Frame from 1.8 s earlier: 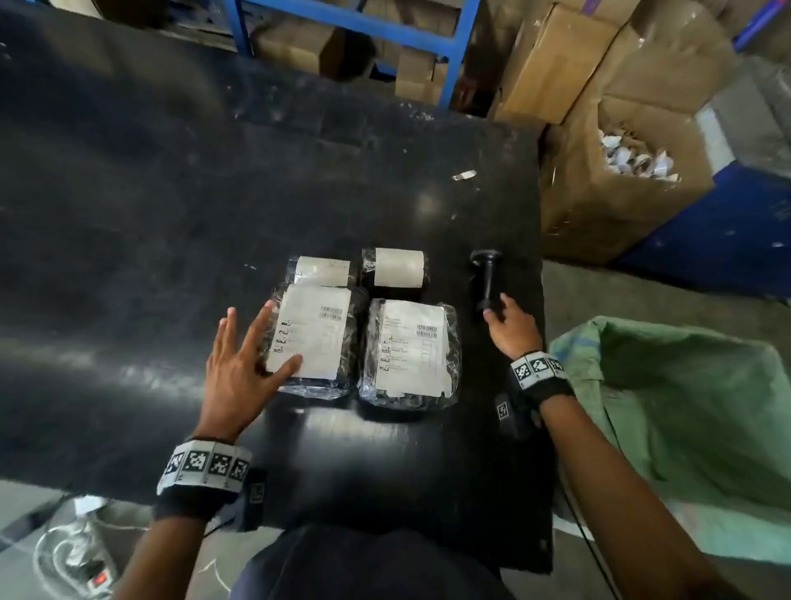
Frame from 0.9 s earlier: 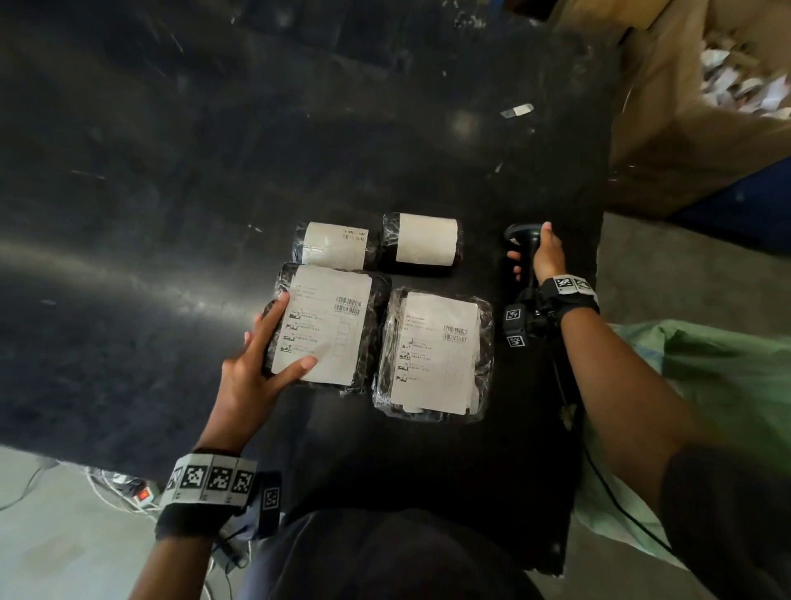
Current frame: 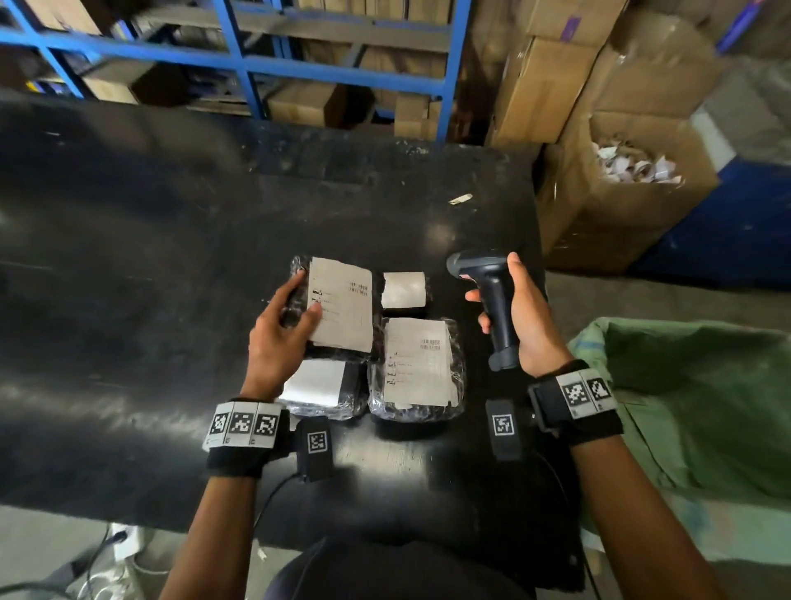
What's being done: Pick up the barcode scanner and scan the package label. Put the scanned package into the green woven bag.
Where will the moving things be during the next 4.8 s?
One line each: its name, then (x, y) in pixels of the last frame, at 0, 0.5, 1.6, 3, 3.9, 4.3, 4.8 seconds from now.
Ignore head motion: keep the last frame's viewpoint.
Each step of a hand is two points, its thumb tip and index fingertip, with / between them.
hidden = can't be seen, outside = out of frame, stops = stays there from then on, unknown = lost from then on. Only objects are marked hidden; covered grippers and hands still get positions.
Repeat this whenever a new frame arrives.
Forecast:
black handheld barcode scanner: (492, 299) (535, 267) (501, 413) (498, 425) stops
flat black package with white label: (336, 306) (434, 244) (410, 278) (716, 373) (587, 400) (605, 414) (605, 414)
left hand: (318, 307)/(303, 273) (420, 257)/(395, 224) (392, 288)/(368, 259) (656, 359)/(624, 323) (609, 401)/(600, 352) (618, 399)/(605, 349) (485, 359)/(469, 330)
right hand: (511, 255)/(485, 264) (571, 209)/(525, 222) (515, 396)/(516, 391) (724, 375)/(730, 345) (592, 409)/(600, 388) (600, 399)/(600, 390) (594, 371)/(587, 361)

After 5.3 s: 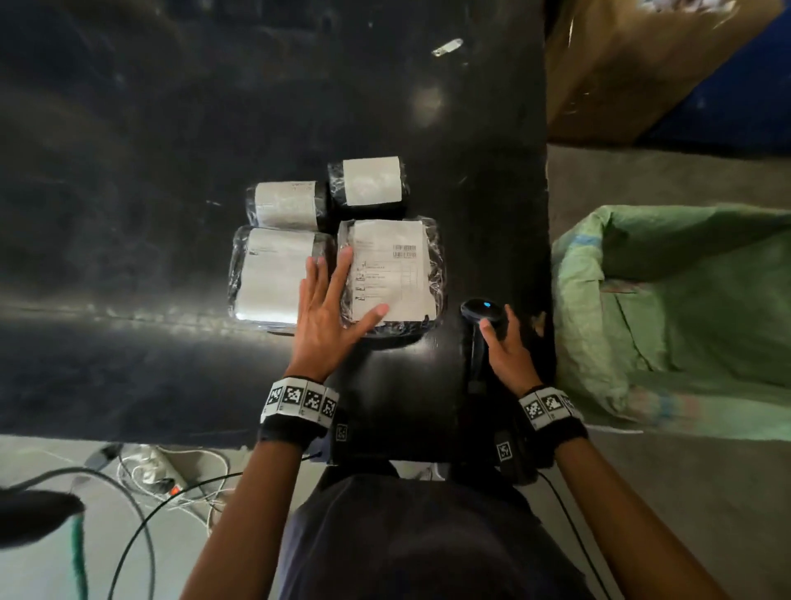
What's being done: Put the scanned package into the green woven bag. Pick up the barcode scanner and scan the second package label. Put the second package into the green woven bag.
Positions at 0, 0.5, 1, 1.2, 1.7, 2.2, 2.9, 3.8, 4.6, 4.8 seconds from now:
black handheld barcode scanner: (480, 334) (483, 337) (493, 324) (521, 302) (592, 275) (539, 304) (479, 314) stops
flat black package with white label: (391, 272) (391, 272) (407, 265) (405, 268) (455, 236) (425, 252) (421, 259) (682, 261) (651, 297) (645, 296)
left hand: (385, 307)/(345, 250) (402, 302)/(357, 246) (409, 278)/(365, 238) (398, 279)/(365, 244) (454, 259)/(414, 214) (423, 268)/(383, 228) (410, 274)/(366, 228) (644, 265)/(626, 211) (604, 304)/(600, 254) (598, 302)/(594, 251)
right hand: (484, 321)/(506, 307) (486, 314)/(498, 306) (506, 294)/(489, 309) (547, 265)/(519, 277) (655, 223)/(576, 228) (560, 256)/(537, 257) (510, 283)/(526, 277) (728, 273)/(754, 224) (675, 295)/(673, 269) (668, 297)/(671, 268)

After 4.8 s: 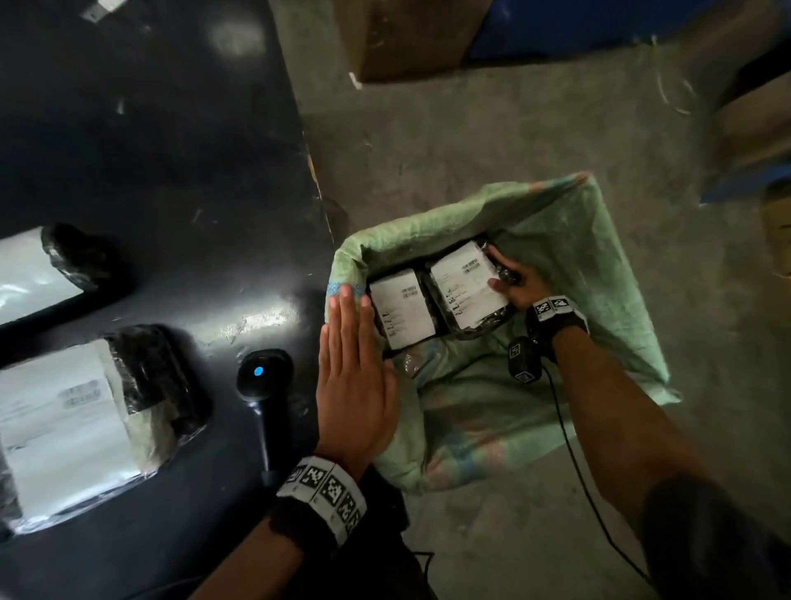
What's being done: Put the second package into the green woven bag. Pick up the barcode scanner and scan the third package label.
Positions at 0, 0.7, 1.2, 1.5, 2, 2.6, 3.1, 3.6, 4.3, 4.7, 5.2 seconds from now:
black handheld barcode scanner: (268, 403) (268, 403) (268, 403) (268, 403) (268, 403) (270, 403) (269, 396) (138, 544) (200, 521) (297, 401) (282, 396)
flat black package with mostly blank label: outside outside outside outside outside outside outside outside outside outside (19, 516)
left hand: (384, 362)/(361, 303) (386, 377)/(366, 309) (393, 365)/(375, 313) (218, 400)/(227, 353) outside outside outside outside outside outside (6, 561)/outside
right hand: (489, 284)/(486, 248) (489, 295)/(494, 259) (460, 270)/(464, 256) (339, 375)/(336, 326) (224, 436)/(267, 366) (233, 400)/(263, 354) (228, 381)/(239, 352) outside outside/(54, 499) (256, 405)/(276, 382) (262, 401)/(280, 348)

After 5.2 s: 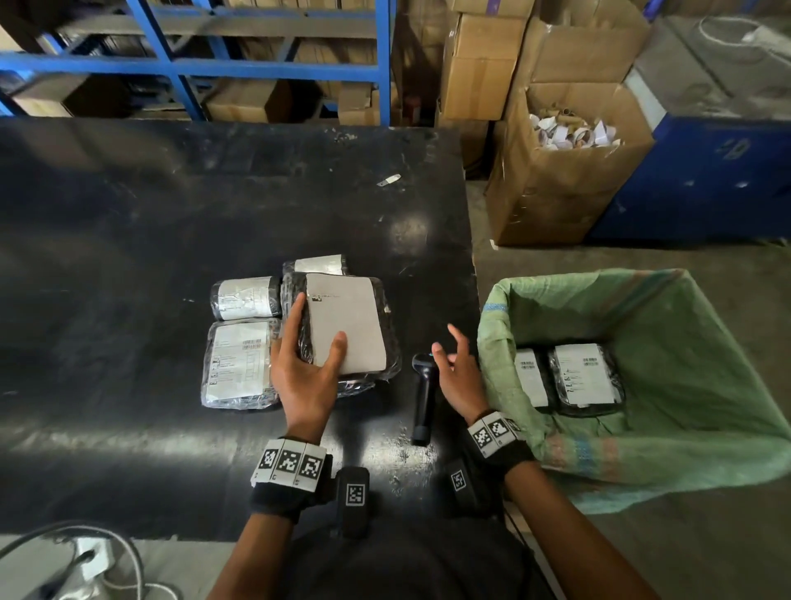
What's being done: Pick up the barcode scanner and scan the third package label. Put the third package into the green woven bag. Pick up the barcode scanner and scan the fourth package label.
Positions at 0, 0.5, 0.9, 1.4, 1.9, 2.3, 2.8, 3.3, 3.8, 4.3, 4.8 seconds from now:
black handheld barcode scanner: (424, 392) (424, 392) (424, 392) (424, 392) (424, 392) (424, 392) (424, 392) (428, 391) (436, 388) (443, 344) (447, 329)
flat black package with mostly blank label: (341, 325) (440, 301) (576, 332) (545, 358) (518, 369) (529, 369) stops
black package with label and tape: (355, 385) (355, 385) (355, 385) (355, 385) (355, 385) (355, 385) (355, 385) (355, 385) (323, 334) (342, 327) (359, 316)
left hand: (340, 332)/(299, 296) (435, 309)/(405, 266) (522, 322)/(504, 296) (519, 357)/(509, 313) (518, 359)/(510, 315) (460, 320)/(452, 291) (322, 359)/(293, 322) (334, 370)/(303, 329) (350, 350)/(310, 317) (350, 338)/(323, 310) (369, 332)/(339, 299)
right hand: (435, 345)/(448, 325) (474, 312)/(486, 280) (608, 327)/(614, 298) (561, 345)/(562, 332) (538, 386)/(546, 353) (537, 300)/(531, 299) (413, 375)/(441, 353) (416, 367)/(436, 349) (427, 354)/(438, 351) (453, 304)/(442, 293) (460, 288)/(440, 269)

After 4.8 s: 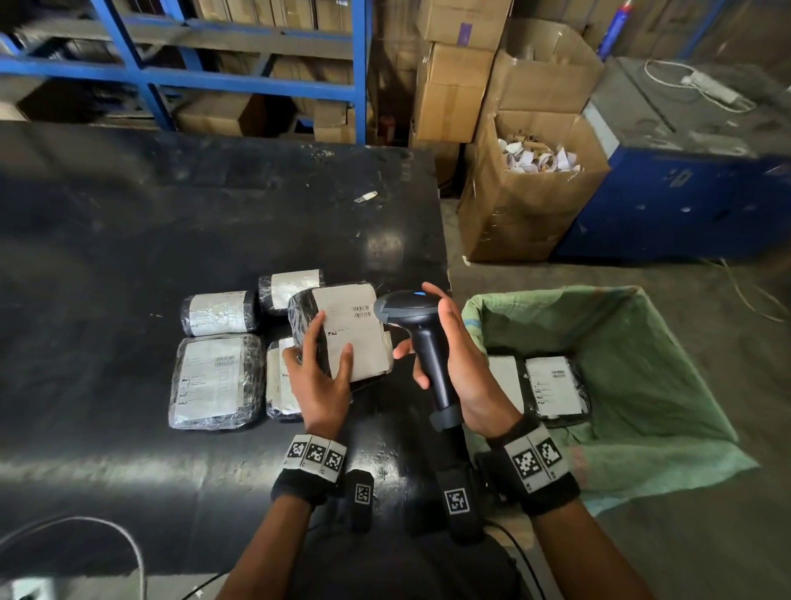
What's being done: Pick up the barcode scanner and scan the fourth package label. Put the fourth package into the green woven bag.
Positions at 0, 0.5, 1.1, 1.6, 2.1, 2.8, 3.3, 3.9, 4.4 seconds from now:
black handheld barcode scanner: (428, 344) (413, 403) (405, 404) stops
black package with label and tape: (342, 332) (310, 347) (329, 343) (416, 326) (578, 338) (566, 360) (557, 374) (562, 379) (562, 379)
left hand: (349, 347)/(320, 315) (315, 358)/(278, 327) (327, 355)/(293, 320) (406, 333)/(382, 293) (520, 340)/(500, 309) (490, 377)/(480, 333) (489, 379)/(478, 334) (376, 344)/(374, 333) (226, 399)/(180, 363)
right hand: (441, 304)/(420, 285) (409, 365)/(412, 366) (405, 353)/(417, 325) (437, 337)/(448, 302) (594, 337)/(598, 306) (578, 362)/(579, 341) (568, 388)/(571, 356) (428, 341)/(430, 331) (392, 381)/(410, 356)

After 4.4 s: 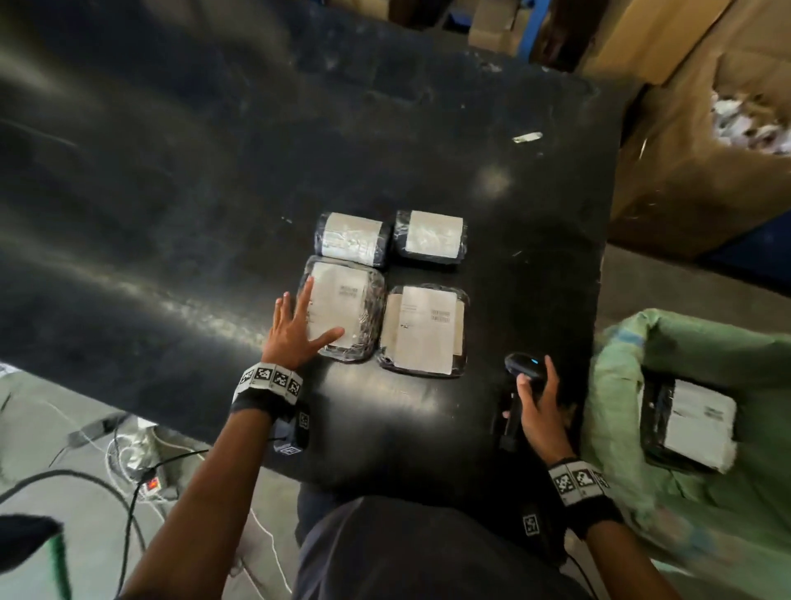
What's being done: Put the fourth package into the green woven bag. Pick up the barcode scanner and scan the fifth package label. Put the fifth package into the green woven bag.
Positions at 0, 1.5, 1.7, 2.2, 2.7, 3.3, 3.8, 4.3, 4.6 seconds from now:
black handheld barcode scanner: (519, 392) (571, 345) (595, 362) (601, 392) (528, 402) (513, 397) stops
flat plastic-wrapped package with white label: (341, 308) (432, 294) (475, 307) (483, 317) (457, 320) (517, 335) (655, 358) (736, 428) (676, 394)
left hand: (343, 332)/(307, 282) (425, 312)/(397, 267) (472, 324)/(446, 277) (479, 331)/(454, 284) (451, 334)/(423, 289) (502, 341)/(482, 289) (628, 360)/(616, 305) (667, 395)/(653, 346) (641, 394)/(644, 347)
right hand: (520, 376)/(546, 353) (619, 318)/(598, 288) (663, 339)/(625, 296) (671, 368)/(617, 324) (547, 375)/(552, 369) (565, 365)/(586, 327) (686, 382)/(715, 343) (764, 421)/(763, 396) (699, 388)/(699, 369)

